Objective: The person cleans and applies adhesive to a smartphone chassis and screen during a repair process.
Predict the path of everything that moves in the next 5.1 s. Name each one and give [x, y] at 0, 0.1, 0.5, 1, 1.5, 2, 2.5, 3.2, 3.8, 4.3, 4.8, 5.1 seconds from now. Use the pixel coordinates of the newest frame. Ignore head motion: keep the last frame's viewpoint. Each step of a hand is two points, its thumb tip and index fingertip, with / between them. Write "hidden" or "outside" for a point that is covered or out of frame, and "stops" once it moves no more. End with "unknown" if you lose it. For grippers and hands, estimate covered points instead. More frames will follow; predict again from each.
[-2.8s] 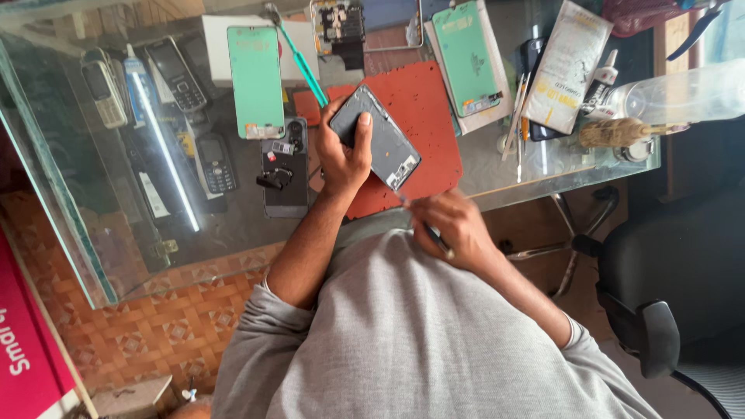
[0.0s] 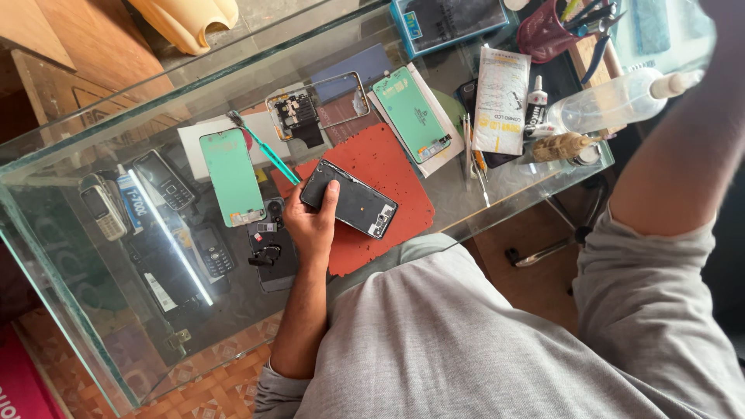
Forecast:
grey smartphone chassis: [349, 199] [349, 199] [347, 208] [348, 212] [349, 213] [349, 212] [350, 211] [346, 210] [321, 188] [325, 201] stops
metal tweezers: hidden hidden [393, 154] [374, 169] [371, 173] [372, 177] [363, 159] [390, 211] [411, 194] [397, 190] stops
left hand: [333, 181]/[324, 180] [332, 182]/[326, 180] [338, 182]/[334, 184] [336, 180]/[327, 174] [337, 181]/[329, 177] [337, 182]/[331, 176] [338, 182]/[331, 176] [335, 181]/[329, 186] [309, 186]/[286, 184] [318, 201]/[284, 196] stops

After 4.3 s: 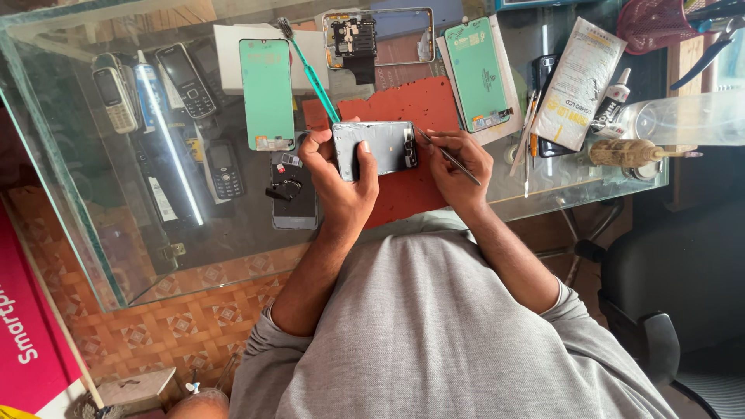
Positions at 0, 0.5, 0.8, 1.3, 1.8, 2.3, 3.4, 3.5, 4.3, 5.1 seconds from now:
grey smartphone chassis: [375, 149] [376, 150] [376, 150] [380, 149] [388, 156] [400, 164] [402, 161] [402, 161] [393, 151] [362, 148]
metal tweezers: [448, 157] [447, 157] [446, 157] [480, 177] [452, 148] [442, 149] [452, 145] [454, 145] [448, 193] [436, 143]
left hand: [365, 147]/[332, 132] [366, 147]/[334, 131] [367, 148]/[335, 132] [368, 150]/[338, 123] [382, 172]/[352, 142] [404, 161]/[388, 152] [404, 159]/[390, 158] [405, 156]/[393, 156] [396, 147]/[382, 149] [376, 149]/[346, 125]
right hand: [435, 144]/[437, 140] [434, 144]/[433, 141] [434, 143]/[434, 138] [456, 166]/[454, 163] [432, 138]/[437, 130] [420, 134]/[428, 133] [435, 132]/[439, 131] [437, 129]/[442, 128] [431, 180]/[438, 182] [420, 134]/[422, 127]

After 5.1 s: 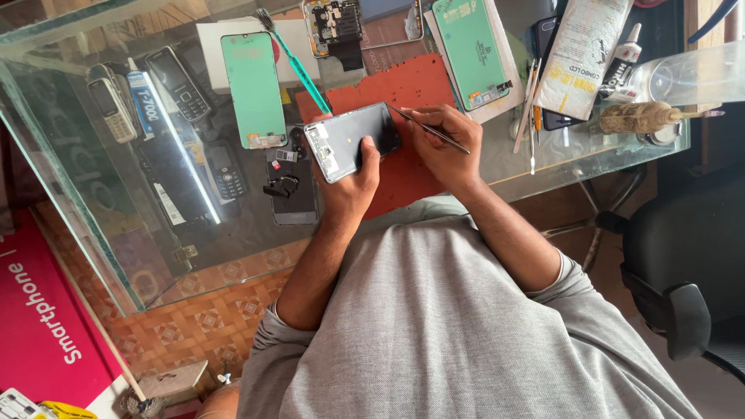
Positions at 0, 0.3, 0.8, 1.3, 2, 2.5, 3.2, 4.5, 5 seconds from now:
metal tweezers: [431, 129] [425, 129] [422, 131] [420, 129] [425, 123] [431, 132] [430, 121] [383, 156] [392, 149]
left hand: [367, 141]/[333, 120] [367, 142]/[337, 116] [368, 142]/[339, 117] [367, 140]/[336, 115] [364, 142]/[336, 117] [368, 143]/[338, 119] [368, 144]/[339, 118] [377, 147]/[351, 119] [373, 142]/[343, 117]
right hand: [413, 121]/[414, 114] [408, 121]/[409, 113] [400, 123]/[404, 120] [398, 119]/[404, 116] [407, 114]/[410, 110] [411, 125]/[416, 123] [411, 114]/[415, 111] [356, 152]/[367, 149] [368, 144]/[374, 143]

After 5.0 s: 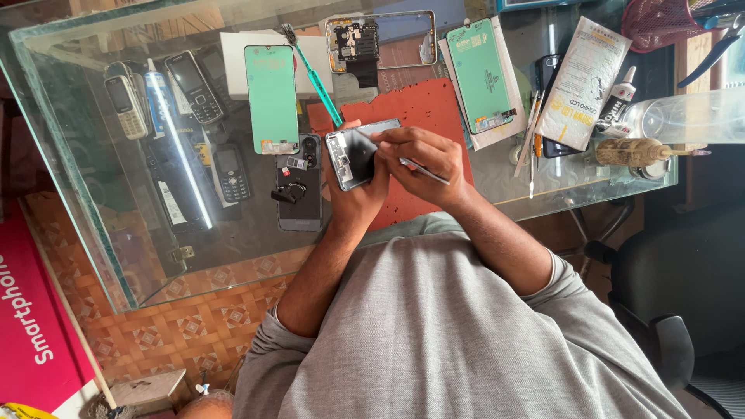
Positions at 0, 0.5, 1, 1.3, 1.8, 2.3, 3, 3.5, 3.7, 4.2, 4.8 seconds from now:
grey smartphone chassis: [364, 154] [365, 152] [365, 156] [364, 156] [365, 157] [361, 158] [357, 152] [372, 155] [370, 153] [376, 155] [385, 177]
metal tweezers: [403, 159] [433, 142] [450, 173] [448, 172] [446, 174] [449, 163] hidden hidden hidden hidden hidden
left hand: [384, 153]/[357, 127] [380, 149]/[356, 127] [379, 153]/[352, 130] [380, 153]/[354, 131] [381, 155]/[356, 132] [376, 156]/[348, 133] [370, 149]/[343, 123] [381, 156]/[366, 125] [379, 153]/[353, 118] [387, 155]/[379, 139] [392, 173]/[378, 156]
right hand: [380, 153]/[387, 152] [420, 133]/[423, 131] [432, 163]/[436, 162] [431, 163]/[435, 161] [430, 164]/[434, 164] [440, 148]/[449, 146] [609, 80]/[615, 59] outside outside [539, 142]/[544, 150] [360, 117]/[369, 105]

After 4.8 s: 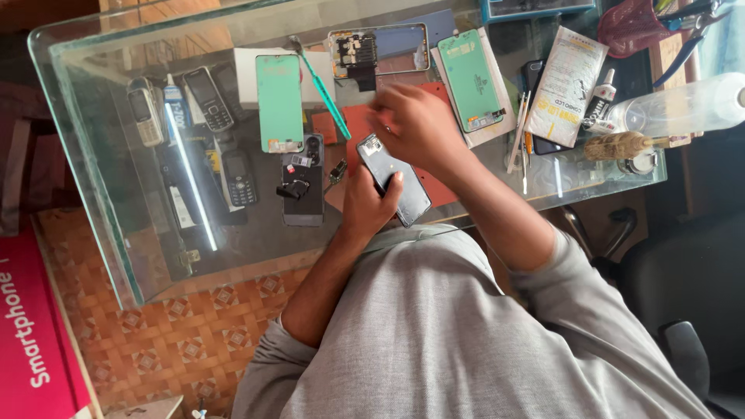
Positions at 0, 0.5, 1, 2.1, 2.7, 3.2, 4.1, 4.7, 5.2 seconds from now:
grey smartphone chassis: [393, 179] [383, 169] [370, 157] [379, 161] stops
green toothbrush: [321, 88] [354, 59] [446, 212] [441, 197] [454, 212] [436, 181] [455, 209] [419, 164] [422, 167]
left hand: [400, 175]/[387, 160] [386, 166]/[366, 147] [375, 156]/[355, 143] [381, 154]/[366, 147] [379, 154]/[365, 141] [383, 153]/[368, 143] stops
right hand: [373, 121]/[380, 110] [368, 78]/[369, 60] [453, 222]/[433, 191] [447, 201]/[421, 169] [463, 214]/[435, 183] [450, 201]/[420, 169] [453, 210]/[427, 178] [433, 187]/[406, 153] [436, 181]/[412, 145]

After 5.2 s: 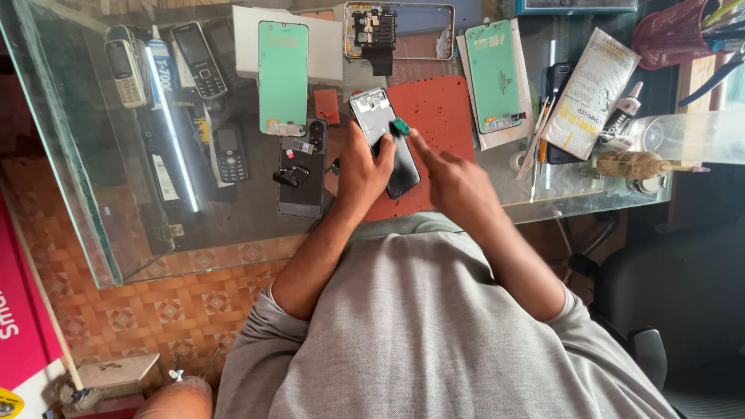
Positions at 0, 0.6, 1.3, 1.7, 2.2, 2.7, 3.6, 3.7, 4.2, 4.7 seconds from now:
green toothbrush: [430, 156] [442, 174] [448, 167] [439, 173] [462, 215] [430, 149] [410, 122] [406, 124] [439, 159] [466, 205]
right hand: [442, 172]/[421, 130] [449, 183]/[421, 141] [451, 186]/[433, 142] [449, 193]/[426, 153] [467, 214]/[439, 179] [434, 168]/[417, 123] [418, 136]/[397, 94] [414, 139]/[388, 99] [441, 161]/[412, 121] [468, 217]/[440, 178]

